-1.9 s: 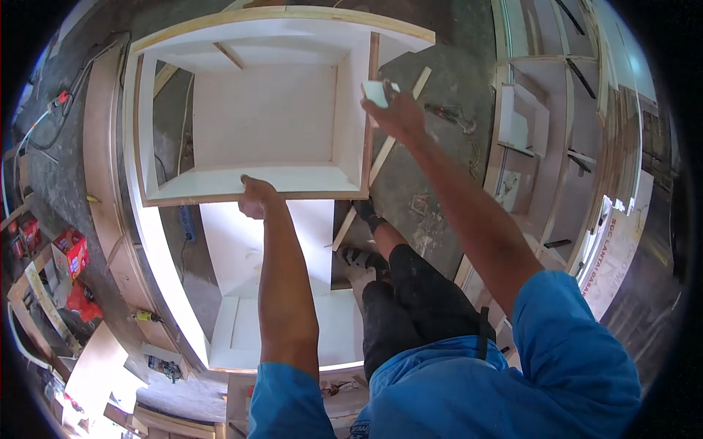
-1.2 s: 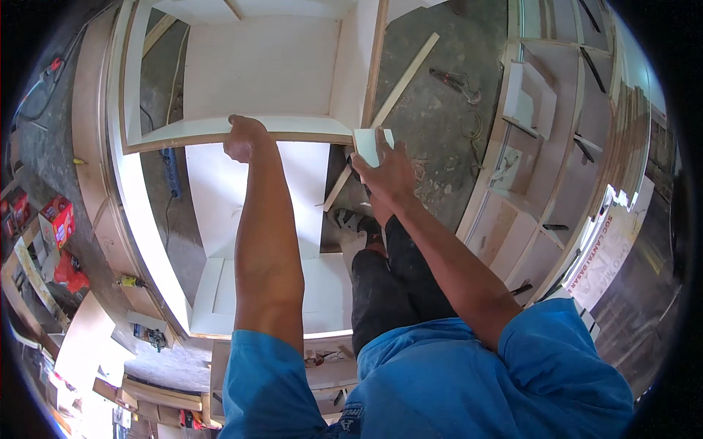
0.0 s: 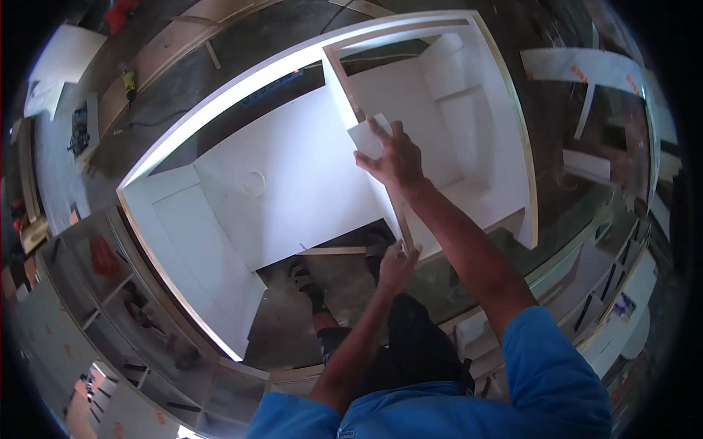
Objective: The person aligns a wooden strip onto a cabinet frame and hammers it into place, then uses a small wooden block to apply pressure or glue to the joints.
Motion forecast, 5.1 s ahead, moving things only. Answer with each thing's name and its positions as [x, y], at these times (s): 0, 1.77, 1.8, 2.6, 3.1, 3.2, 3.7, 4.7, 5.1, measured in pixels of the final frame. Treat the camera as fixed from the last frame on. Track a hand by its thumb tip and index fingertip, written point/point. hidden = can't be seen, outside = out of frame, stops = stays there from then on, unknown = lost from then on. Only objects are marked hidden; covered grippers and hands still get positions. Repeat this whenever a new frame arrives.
small white-faced wooden block: [369, 136] [419, 258] [425, 261] [363, 72] [354, 54] [381, 44] [460, 29] [455, 22] [440, 34]
left hand: [409, 244]/[397, 238] [401, 296]/[396, 291] [398, 299]/[394, 295] [400, 190]/[382, 205] [394, 195]/[390, 214] stops
right hand: [355, 157]/[369, 120] [405, 274]/[415, 240] [406, 280]/[416, 246] [379, 88]/[357, 51] [369, 66]/[346, 41] [394, 58]/[369, 34] [471, 43]/[456, 20] [460, 32]/[459, 14] [451, 47]/[436, 26]

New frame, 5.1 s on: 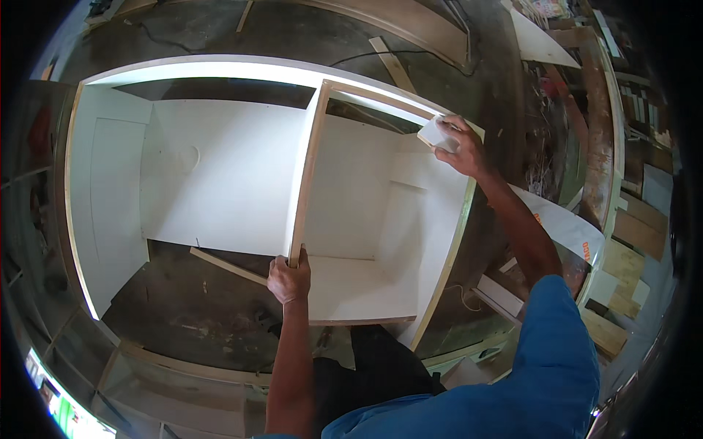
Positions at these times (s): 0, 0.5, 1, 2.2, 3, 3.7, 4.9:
small white-faced wooden block: [437, 134] [380, 116] [324, 96] [301, 324] [417, 324] [337, 326] [286, 302]
left hand: [302, 249]/[289, 265] [300, 251]/[288, 267] [304, 249]/[290, 264] [247, 360]/[257, 361] [294, 306]/[283, 297] [293, 308]/[286, 299] [290, 315]/[287, 308]
right hand: [438, 150]/[439, 124] [381, 132]/[378, 101] [310, 102]/[336, 87] [303, 336]/[299, 313] [421, 337]/[417, 312] [348, 336]/[337, 315] [274, 309]/[292, 284]

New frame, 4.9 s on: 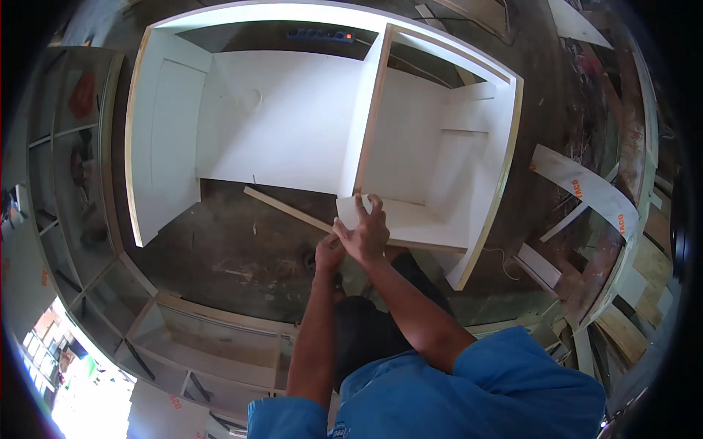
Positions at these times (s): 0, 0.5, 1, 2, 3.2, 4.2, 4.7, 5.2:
small white-faced wooden block: [351, 211] [427, 64] [509, 316] [430, 375] hidden [532, 346] [589, 341] hidden
left hand: [349, 238]/[345, 234] [348, 230]/[338, 230] [391, 223]/[381, 215] outside [534, 411]/[543, 395] [524, 254]/[515, 248] [558, 313]/[556, 305] [537, 363]/[537, 358]
right hand: [339, 218]/[359, 193] [419, 72]/[438, 61] [510, 303]/[512, 308] [430, 375]/[431, 370] [408, 371]/[399, 370] [535, 344]/[527, 349] [584, 345]/[581, 348] [483, 394]/[483, 388]

